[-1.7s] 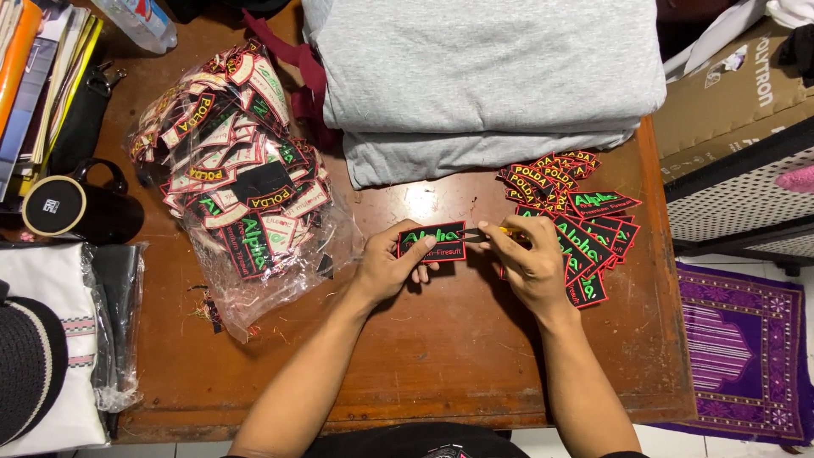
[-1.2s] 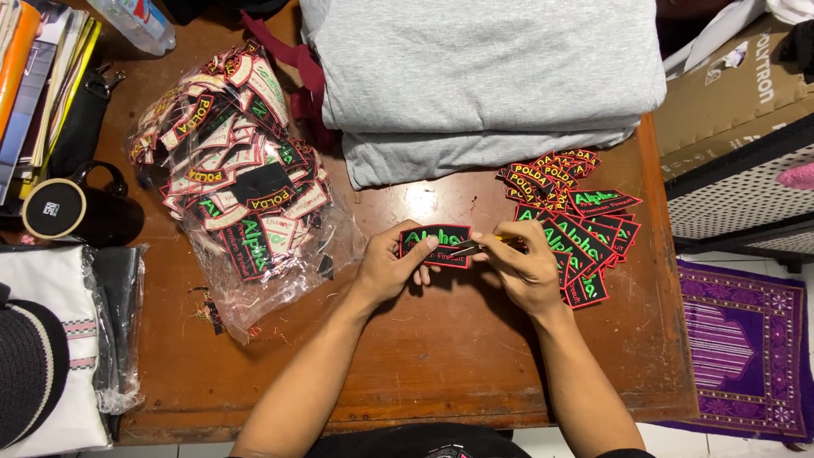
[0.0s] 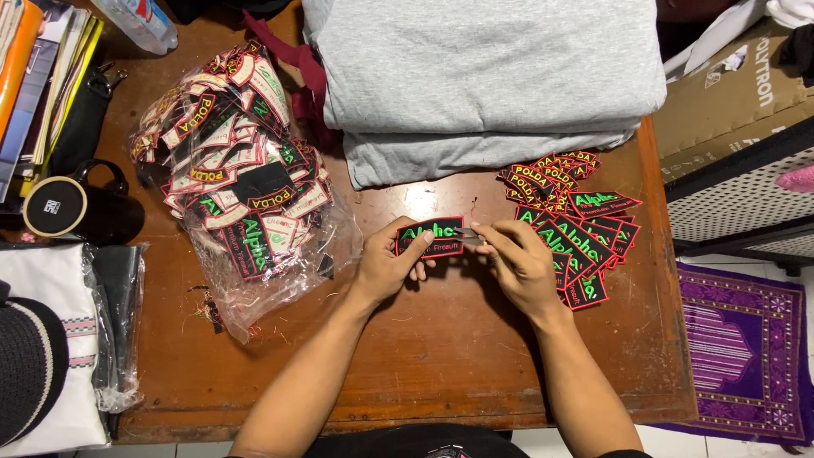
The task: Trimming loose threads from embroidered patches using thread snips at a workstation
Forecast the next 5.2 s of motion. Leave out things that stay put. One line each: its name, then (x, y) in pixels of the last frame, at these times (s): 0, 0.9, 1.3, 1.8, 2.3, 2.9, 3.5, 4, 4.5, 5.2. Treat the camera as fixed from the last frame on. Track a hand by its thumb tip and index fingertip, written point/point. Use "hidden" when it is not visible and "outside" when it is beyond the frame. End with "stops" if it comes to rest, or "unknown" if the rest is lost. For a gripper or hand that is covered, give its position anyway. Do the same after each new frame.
black Alpha patch with red border: (430, 238) (428, 237) (429, 237) (431, 241) (432, 243) (433, 244) (431, 240) (440, 248) (442, 251) (446, 255)
yellow-handled thread snips: (483, 234) (491, 229) (479, 238) (494, 233) (491, 235) (490, 238) (517, 241) (493, 271) stops
left hand: (431, 236)/(432, 241) (430, 235)/(431, 239) (430, 236)/(431, 240) (431, 238)/(433, 242) (432, 239)/(434, 243) (431, 240)/(434, 244) (432, 239)/(434, 243) (440, 249)/(442, 251) (443, 253)/(448, 253) (444, 256)/(449, 256)
right hand: (481, 243)/(475, 226) (484, 238)/(485, 219) (473, 248)/(472, 230) (490, 238)/(489, 225) (487, 239)/(486, 228) (486, 243)/(485, 231) (478, 246)/(489, 226) (473, 249)/(475, 241) (472, 248)/(473, 242) (475, 251)/(478, 257)

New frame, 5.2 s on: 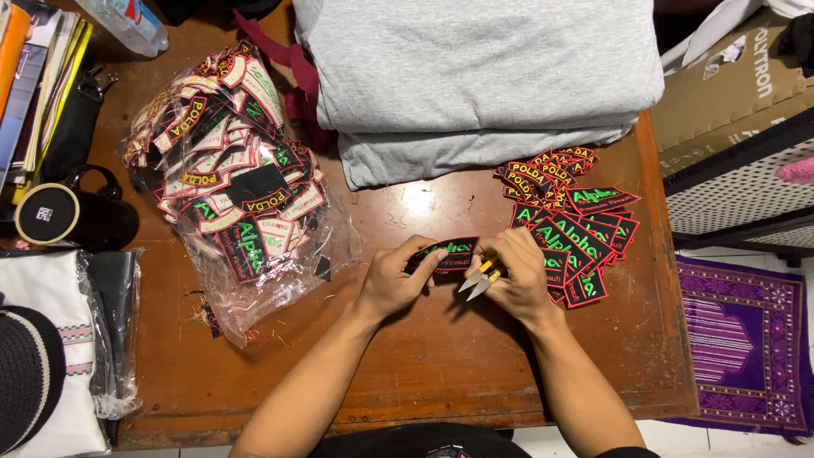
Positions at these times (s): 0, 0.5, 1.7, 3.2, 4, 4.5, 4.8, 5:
black Alpha patch with red border: (443, 254) (425, 238) (432, 247) (428, 268) (409, 280) (408, 271) (398, 273) (399, 276)
yellow-handled thread snips: (486, 274) (501, 260) (498, 256) (492, 270) (478, 271) (477, 274) (480, 258) (475, 265)
left hand: (440, 255)/(445, 256) (424, 240)/(427, 244) (437, 247)/(439, 254) (447, 276)/(447, 303) (429, 289)/(431, 315) (427, 277)/(426, 303) (419, 277)/(418, 308) (420, 276)/(420, 307)
right hand: (472, 251)/(474, 256) (484, 235)/(483, 245) (467, 246)/(464, 246) (471, 257)/(475, 269) (445, 272)/(449, 283) (455, 279)/(449, 265) (469, 272)/(469, 243) (464, 277)/(465, 249)

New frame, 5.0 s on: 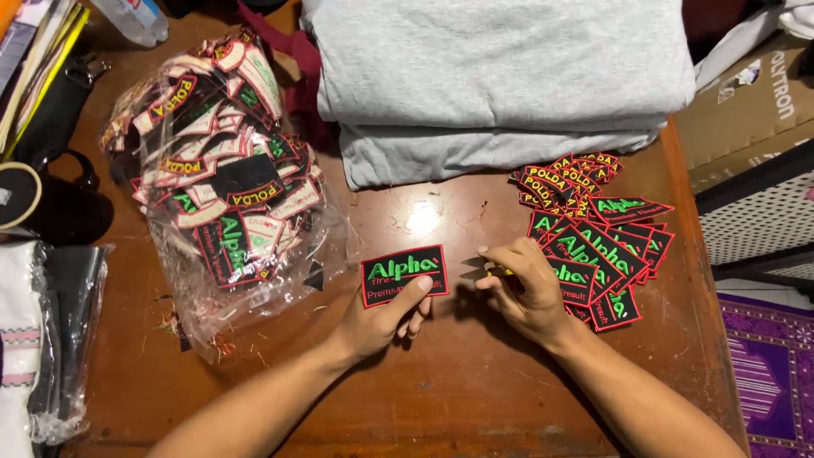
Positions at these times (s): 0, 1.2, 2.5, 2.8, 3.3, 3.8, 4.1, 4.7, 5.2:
black Alpha patch with red border: (404, 276) (413, 292) (414, 293) (409, 286) (424, 294) (424, 286) stops
yellow-handled thread snips: (493, 268) (495, 274) (484, 276) (508, 265) (492, 295) (493, 278) (495, 272) (490, 276) (489, 283)
left hand: (430, 277)/(428, 314) (434, 305)/(433, 330) (434, 305)/(428, 332) (430, 299)/(430, 324) (439, 300)/(445, 296) (434, 294)/(442, 295) (442, 294)/(451, 291) (439, 290)/(451, 284) (439, 291)/(449, 282)
right hand: (480, 282)/(482, 250) (481, 286)/(474, 273) (468, 285)/(462, 276) (515, 277)/(484, 245) (462, 291)/(463, 299) (463, 288)/(473, 280) (456, 288)/(478, 262) (458, 286)/(466, 279) (464, 288)/(464, 280)

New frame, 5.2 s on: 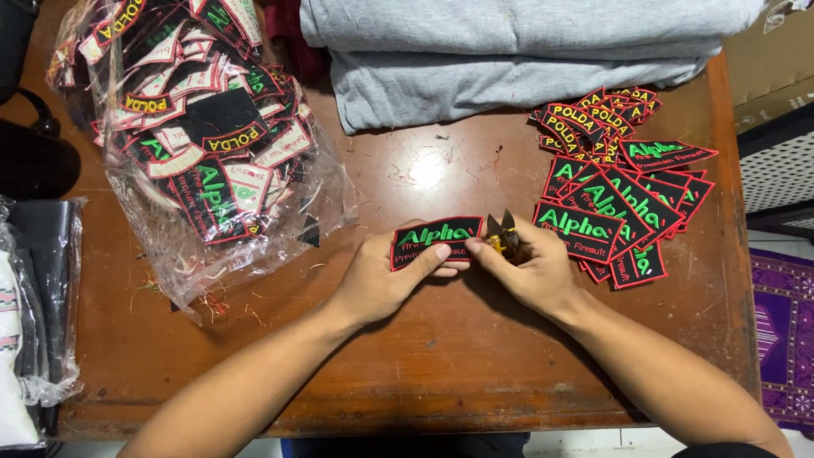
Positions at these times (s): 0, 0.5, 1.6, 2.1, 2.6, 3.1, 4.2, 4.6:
black Alpha patch with red border: (436, 242) (408, 221) (408, 218) (410, 221) (411, 224) (411, 223) (451, 219) (445, 208)
yellow-handled thread snips: (505, 239) (517, 207) (495, 216) (496, 219) (494, 218) (495, 220) (521, 226) (492, 216)
left hand: (451, 249)/(461, 238) (422, 229)/(431, 222) (425, 227)/(440, 220) (428, 229)/(442, 221) (429, 232)/(441, 223) (428, 232)/(440, 223) (427, 226)/(447, 221) (423, 221)/(442, 213)
right hand: (476, 244)/(477, 235) (508, 209)/(492, 178) (483, 225)/(478, 209) (482, 227)/(477, 212) (482, 227)/(477, 214) (481, 226)/(477, 216) (493, 218)/(495, 225) (482, 230)/(481, 199)

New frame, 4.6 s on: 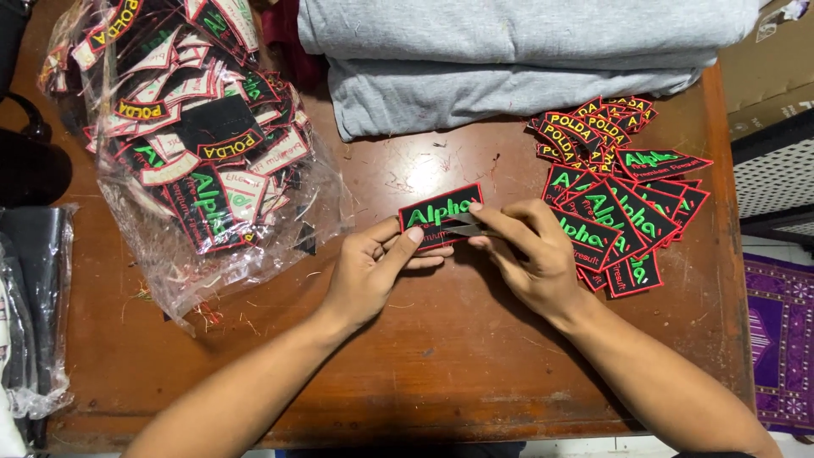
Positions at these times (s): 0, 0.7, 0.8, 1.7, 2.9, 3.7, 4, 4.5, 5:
black Alpha patch with red border: (443, 218) (450, 223) (449, 223) (448, 227) (443, 223) (452, 230) (446, 235) (464, 218) (459, 218)
yellow-handled thread snips: (490, 225) (495, 221) (495, 221) (493, 227) (486, 244) (511, 230) (506, 235) (522, 222) (516, 222)
left hand: (421, 231)/(440, 223) (429, 239)/(449, 228) (428, 239)/(449, 228) (424, 241)/(445, 230) (421, 237)/(442, 228) (431, 248)/(445, 237) (448, 268)/(452, 262) (408, 219)/(415, 242) (398, 225)/(425, 215)
right hand: (479, 239)/(478, 208) (485, 237)/(475, 214) (486, 237)/(476, 215) (483, 239)/(472, 219) (467, 259)/(460, 246) (482, 232)/(490, 241) (477, 240)/(486, 251) (496, 222)/(503, 241) (491, 224)/(498, 243)

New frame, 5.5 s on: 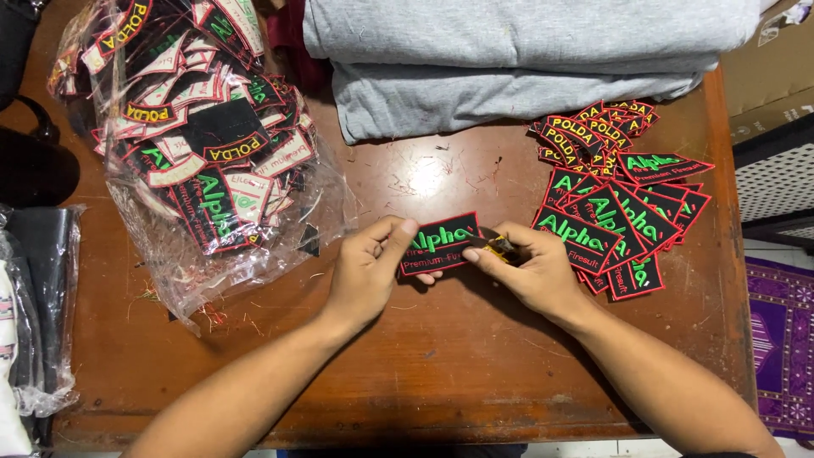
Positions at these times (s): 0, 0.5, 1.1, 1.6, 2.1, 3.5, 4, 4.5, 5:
black Alpha patch with red border: (440, 246) (460, 218) (456, 221) (438, 232) (435, 236) stops
yellow-handled thread snips: (500, 244) (523, 220) (518, 223) (507, 228) (487, 234) stops
left hand: (410, 225)/(427, 239) (400, 216)/(421, 226) (405, 226)/(418, 198) (417, 228)/(440, 232) (416, 228)/(423, 214) (423, 231)/(422, 207) stops
right hand: (471, 252)/(478, 258) (495, 222)/(502, 240) (489, 227)/(500, 245) (513, 228)/(489, 217) (473, 246)/(464, 226) (483, 244)/(455, 236) (479, 248)/(456, 239) (484, 248)/(455, 238) (478, 247)/(461, 234)

